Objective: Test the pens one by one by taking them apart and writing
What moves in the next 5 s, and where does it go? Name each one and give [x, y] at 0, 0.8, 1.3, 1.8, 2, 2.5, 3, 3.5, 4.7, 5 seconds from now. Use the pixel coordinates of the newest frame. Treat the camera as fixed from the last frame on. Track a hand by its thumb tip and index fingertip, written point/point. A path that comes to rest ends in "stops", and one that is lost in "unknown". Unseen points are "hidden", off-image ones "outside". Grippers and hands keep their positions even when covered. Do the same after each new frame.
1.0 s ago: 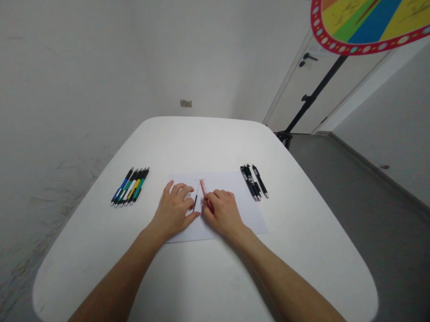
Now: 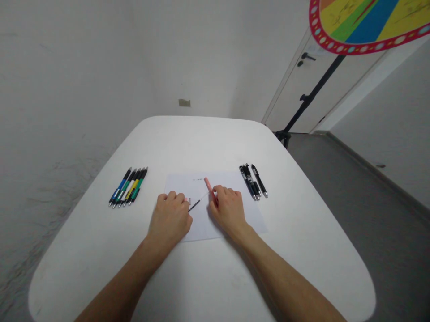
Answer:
pink pen barrel: [212, 193] [214, 186] [229, 177] [232, 179] [231, 179] [230, 181] [229, 182] [234, 181] [220, 189] [220, 189]
clear refill with black ink: [198, 202] [200, 210] [197, 201] [184, 189] [184, 188] [197, 193] [198, 194] [199, 191] hidden hidden
left hand: [186, 209]/[186, 210] [182, 213]/[185, 214] [181, 209]/[183, 211] [175, 200]/[176, 201] [175, 200]/[176, 200] [181, 200]/[183, 202] [180, 199]/[182, 203] [180, 197]/[182, 201] [172, 194]/[181, 187] [178, 201]/[182, 198]
right hand: [215, 198]/[213, 197] [220, 193]/[216, 184] [224, 184]/[223, 182] [226, 183]/[227, 183] [225, 183]/[226, 183] [227, 181]/[229, 180] [225, 182]/[227, 181] [229, 180]/[232, 180] [217, 187]/[214, 185] [218, 187]/[215, 185]

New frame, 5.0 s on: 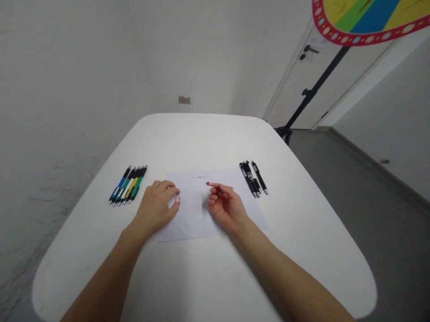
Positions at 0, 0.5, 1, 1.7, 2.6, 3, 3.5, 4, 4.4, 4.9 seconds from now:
pink pen tip cone: [176, 199] hidden hidden hidden hidden hidden hidden hidden hidden [188, 194]
short metal spring: [179, 199] [182, 195] [184, 191] [188, 192] [188, 192] [190, 193] [190, 193] hidden hidden hidden
left hand: [177, 198]/[181, 196] [178, 198]/[180, 198] [182, 193]/[182, 189] [185, 193]/[184, 193] [185, 193]/[184, 193] [186, 194]/[184, 193] [186, 194]/[186, 195] [187, 193]/[183, 185] [179, 198]/[175, 200] [187, 192]/[187, 190]
right hand: [217, 184]/[214, 183] [214, 186]/[215, 187] [213, 187]/[217, 191] [209, 189]/[212, 191] [209, 189]/[213, 192] [209, 191]/[212, 192] [208, 190]/[210, 192] [211, 188]/[213, 190] [213, 186]/[214, 185] [209, 189]/[211, 192]

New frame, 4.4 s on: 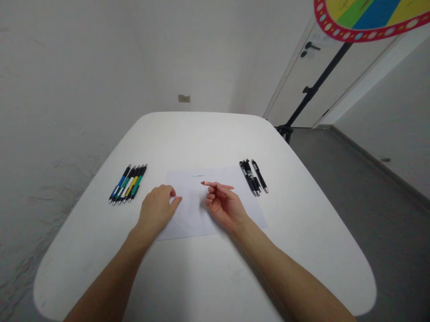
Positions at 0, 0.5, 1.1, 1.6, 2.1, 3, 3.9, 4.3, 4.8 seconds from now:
left hand: [179, 197]/[175, 199] [188, 190]/[187, 189] [188, 192]/[187, 192] [189, 193]/[188, 192] [189, 192]/[189, 192] [194, 199]/[188, 184] [191, 196]/[191, 196] [188, 193]/[188, 202] [188, 193]/[188, 203]
right hand: [213, 185]/[214, 184] [209, 188]/[212, 190] [209, 188]/[212, 190] [209, 189]/[212, 190] [207, 191]/[210, 192] stops

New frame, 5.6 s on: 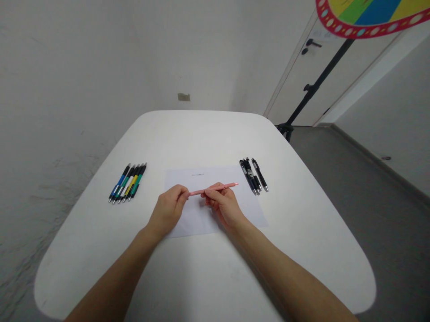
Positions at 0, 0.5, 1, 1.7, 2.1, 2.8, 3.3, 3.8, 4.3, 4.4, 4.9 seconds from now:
pink pen barrel: [213, 189] [213, 190] hidden [251, 188] hidden [244, 170] [242, 167] [246, 173] stops
green pen with black grip: [138, 181] [138, 181] [138, 181] [138, 181] [138, 181] [138, 181] [138, 181] [138, 181] [140, 179] [142, 179] [174, 179]
left hand: [187, 192]/[187, 200] [190, 195]/[190, 200] [201, 204]/[198, 201] [194, 199]/[195, 200] [195, 200]/[195, 199] [194, 201]/[195, 200] [195, 202]/[195, 201] [173, 188]/[171, 184] [142, 184]/[134, 185] [143, 185]/[137, 188] [174, 188]/[170, 198]
right hand: [205, 190]/[208, 194] [206, 188]/[211, 195] [256, 167]/[236, 190] [263, 167]/[247, 192] [247, 166]/[231, 175] [244, 172]/[239, 172] [245, 171]/[240, 166] [233, 178]/[230, 181] [227, 181]/[226, 183] [227, 181]/[225, 184] [210, 193]/[202, 179]

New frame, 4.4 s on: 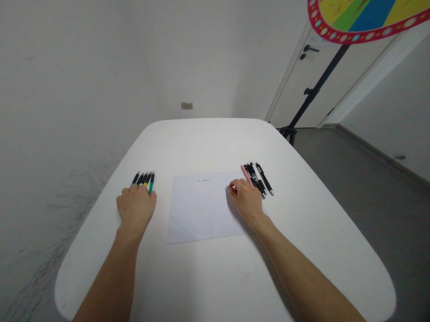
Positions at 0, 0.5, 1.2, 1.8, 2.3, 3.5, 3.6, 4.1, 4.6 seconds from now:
green pen with black grip: [151, 186] [181, 185] [223, 194] [221, 194] [222, 194] [223, 192] [223, 192] [223, 192] [227, 189]
silver pen tip cone: hidden [187, 169] [199, 199] [197, 202] [198, 201] [199, 200] [199, 199] [199, 201] [195, 199]
left hand: [152, 191]/[146, 194] [181, 193]/[178, 203] [199, 201]/[198, 202] [193, 195]/[195, 215] [196, 197]/[197, 210] [195, 198]/[201, 207] [197, 199]/[200, 197] [195, 199]/[198, 209] [198, 201]/[198, 199]
right hand: [232, 186]/[230, 188] [215, 198]/[207, 184] [215, 190]/[212, 195] [212, 192]/[213, 197] [211, 193]/[213, 198] [214, 190]/[215, 196] [214, 190]/[215, 196] [214, 190]/[215, 195] [220, 184]/[220, 190]

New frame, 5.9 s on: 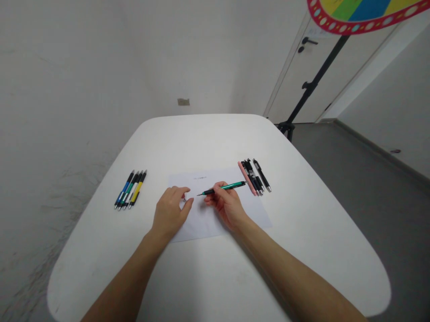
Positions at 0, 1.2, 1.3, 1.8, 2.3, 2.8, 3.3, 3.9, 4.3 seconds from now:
green pen with black grip: [223, 188] [227, 186] [231, 185] [233, 185] [233, 184] [234, 185] [234, 184] [226, 187] [236, 183]
thin silver spring: [200, 195] [194, 194] [193, 193] [192, 197] [191, 201] stops
left hand: [189, 198]/[190, 193] [189, 196]/[189, 199] [188, 195]/[188, 199] [188, 199]/[188, 201] [190, 202]/[190, 201] [192, 201]/[186, 198] [187, 202]/[189, 198] [196, 199]/[195, 200] [185, 192]/[185, 195]
right hand: [213, 185]/[216, 189] [210, 190]/[216, 186] [213, 186]/[219, 184] [215, 185]/[221, 183] [215, 186]/[221, 184] [215, 186]/[222, 183] [215, 186]/[221, 184] [207, 194]/[213, 190] [217, 185]/[224, 183]

